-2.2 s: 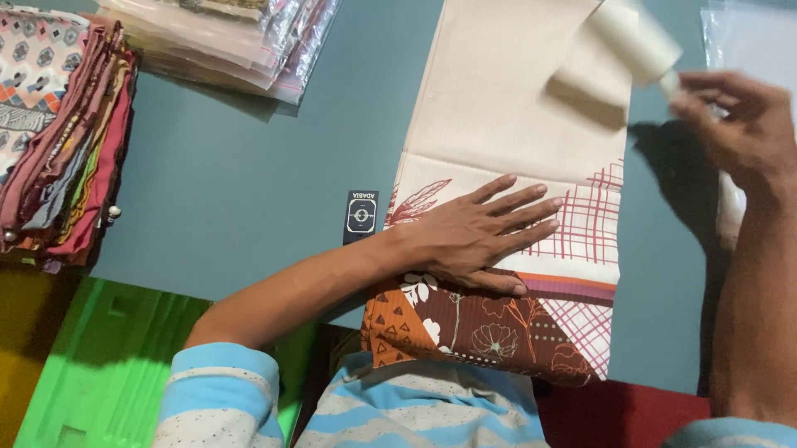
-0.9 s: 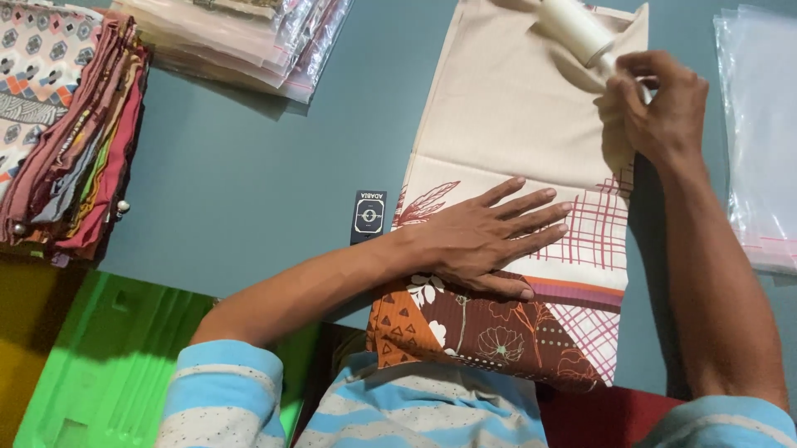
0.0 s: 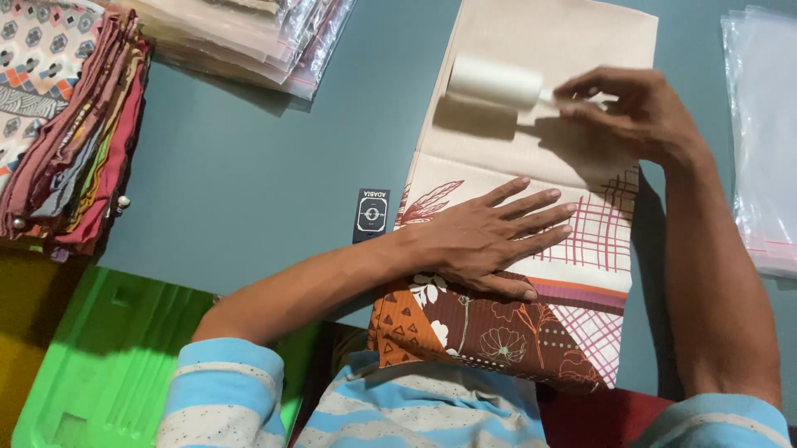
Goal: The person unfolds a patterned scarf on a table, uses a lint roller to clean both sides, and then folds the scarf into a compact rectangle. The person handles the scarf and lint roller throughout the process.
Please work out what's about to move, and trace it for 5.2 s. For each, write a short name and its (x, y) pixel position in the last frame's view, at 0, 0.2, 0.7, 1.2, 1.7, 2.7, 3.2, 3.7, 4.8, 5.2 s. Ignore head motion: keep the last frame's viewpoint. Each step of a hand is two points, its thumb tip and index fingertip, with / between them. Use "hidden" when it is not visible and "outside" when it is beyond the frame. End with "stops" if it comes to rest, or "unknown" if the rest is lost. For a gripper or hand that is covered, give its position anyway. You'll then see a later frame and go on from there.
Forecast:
white lint roller: (514, 87) (511, 77) (548, 14) (532, 16) (515, 13) (595, 43) (654, 41) (629, 61) (608, 104) (681, 66)
right hand: (567, 113)/(558, 96) (568, 94)/(560, 83) (570, 48)/(568, 35) (562, 58)/(560, 31) (548, 57)/(542, 29) (628, 92)/(625, 65) (677, 89)/(672, 69) (665, 101)/(659, 84) (632, 146)/(637, 127) (691, 113)/(697, 97)

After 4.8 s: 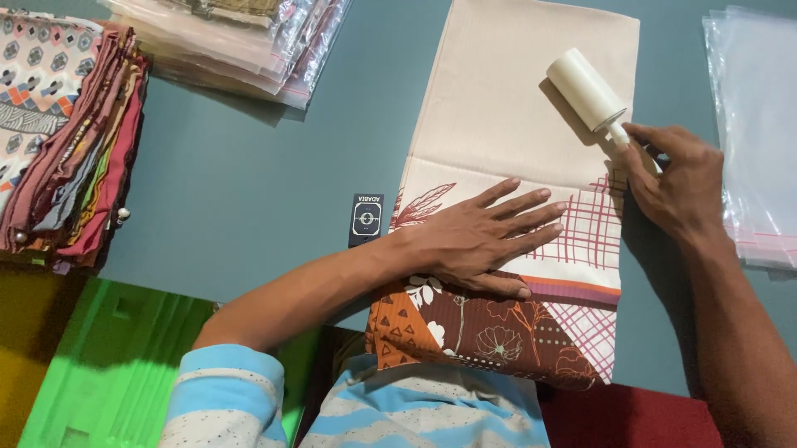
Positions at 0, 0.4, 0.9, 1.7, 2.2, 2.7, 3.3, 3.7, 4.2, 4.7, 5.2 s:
white lint roller: (596, 103) (667, 64) (667, 78) (602, 146) (604, 151) (499, 163) (447, 246) (470, 282) (527, 313) (554, 286) (593, 277)
left hand: (527, 295)/(565, 229) (526, 294)/(567, 229) (526, 295)/(566, 228) (527, 295)/(567, 228) (525, 294)/(567, 225) (439, 119)/(451, 86) (439, 129)/(449, 104) (440, 129)/(451, 97) (442, 138)/(456, 109) stops
right hand: (621, 144)/(625, 126) (678, 110)/(683, 94) (686, 129)/(688, 109) (652, 180)/(636, 156) (656, 184)/(639, 162) (556, 198)/(541, 174) (516, 264)/(486, 240) (539, 295)/(508, 271) (587, 299)/(556, 291) (608, 289)/(585, 286) (652, 269)/(621, 260)

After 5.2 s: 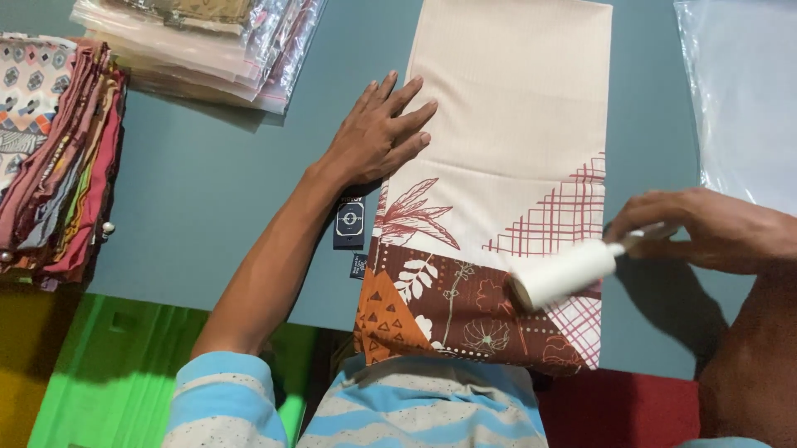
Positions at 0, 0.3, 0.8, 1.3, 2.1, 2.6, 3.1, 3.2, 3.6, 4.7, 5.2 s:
cream and brown patterned scarf: (491, 182) (491, 182) (491, 182) (491, 182) (491, 182) (491, 183) (491, 186) (492, 185) (494, 204) (487, 265) (489, 265)
white lint roller: (579, 266) (576, 223) (655, 99) (680, 99) (693, 98) stops
left hand: (423, 137)/(435, 109) (423, 138)/(435, 108) (423, 139)/(434, 111) (422, 138)/(432, 109) (420, 109)/(413, 74) (430, 68)/(407, 72) (438, 57)/(422, 41) (448, 40)/(411, 45) (428, 62)/(433, 35) (434, 199)/(416, 191) (410, 185)/(400, 167)
right hand: (636, 255)/(606, 248) (633, 228)/(614, 222) (675, 149)/(680, 142) (685, 143)/(705, 148) (586, 121)/(604, 94) (588, 70)/(580, 58) (578, 47)/(596, 35) (585, 47)/(587, 38) (637, 93)/(609, 47) (599, 238)/(595, 229) (592, 202)/(590, 200)

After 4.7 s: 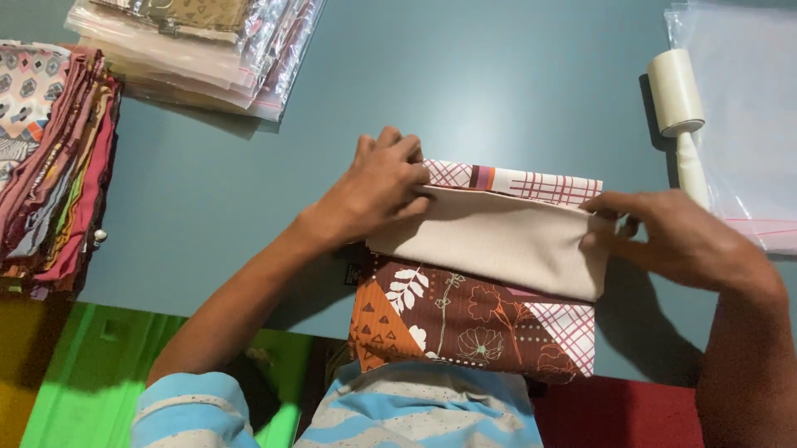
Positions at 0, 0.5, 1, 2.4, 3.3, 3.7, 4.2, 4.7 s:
cream and brown patterned scarf: (482, 268) (484, 267) (547, 10) (504, 159) stops
white lint roller: (680, 111) (680, 111) hidden (695, 115) (449, 147) (440, 308) (496, 151) (536, 208)
left hand: (429, 202)/(411, 194) (405, 187)/(395, 170) unknown
right hand: (592, 240)/(588, 231) (585, 205)/(583, 202) (654, 32)/(645, 45) (681, 176)/(718, 185) (503, 165)/(489, 148) (514, 306)/(482, 286) (554, 168)/(541, 152) (600, 236)/(585, 210)

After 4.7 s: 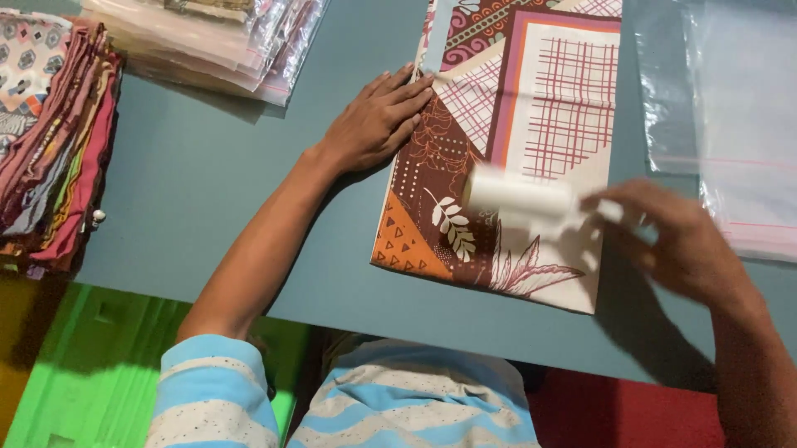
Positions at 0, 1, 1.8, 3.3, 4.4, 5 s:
white lint roller: (539, 199) (747, 130) (478, 140) (610, 154) (499, 232) (459, 258)
left hand: (418, 120)/(434, 86) (420, 120)/(436, 88) (424, 126)/(436, 82) (435, 155)/(442, 93) (439, 188)/(454, 128) (440, 187)/(455, 130)
right hand: (601, 229)/(587, 203) (745, 193)/(769, 176) (512, 180)/(523, 171) (591, 218)/(601, 212) (507, 307)/(515, 284) (476, 336)/(483, 317)

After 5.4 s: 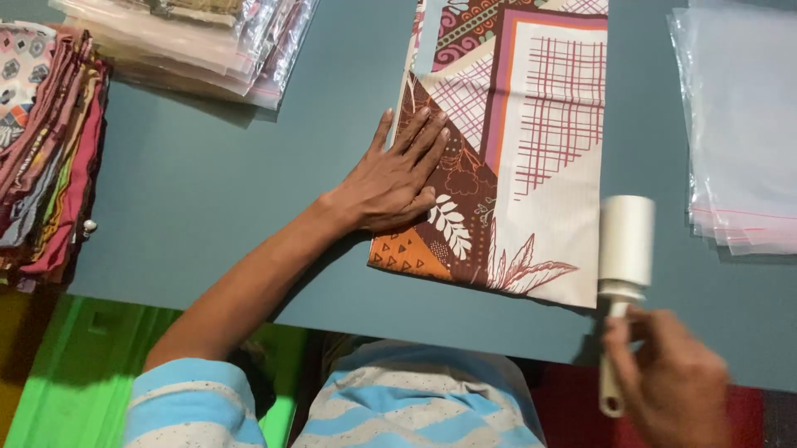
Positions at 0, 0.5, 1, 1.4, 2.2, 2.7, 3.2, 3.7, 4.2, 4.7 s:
cream and brown patterned scarf: (498, 147) (498, 147) (498, 147) (500, 147) (499, 142) (505, 127) (510, 110) stops
white lint roller: (624, 264) (506, 128) (655, 137) (674, 154) (670, 146) stops
left hand: (437, 186)/(450, 127) (465, 220)/(476, 157) (466, 221)/(482, 158) (444, 294)/(447, 264) (438, 296)/(447, 254) (400, 245)/(420, 226) (417, 134)/(399, 138) (424, 120)/(402, 113) (417, 117)/(411, 95) (411, 161)/(424, 123)
right hand: (612, 325)/(627, 318) (528, 205)/(530, 181) (643, 185)/(656, 187) (667, 208)/(687, 198) (570, 304)/(562, 288) (600, 272)/(586, 262) (610, 175)/(610, 142) (607, 160)/(614, 135) (673, 163)/(692, 160) (642, 210)/(664, 188)

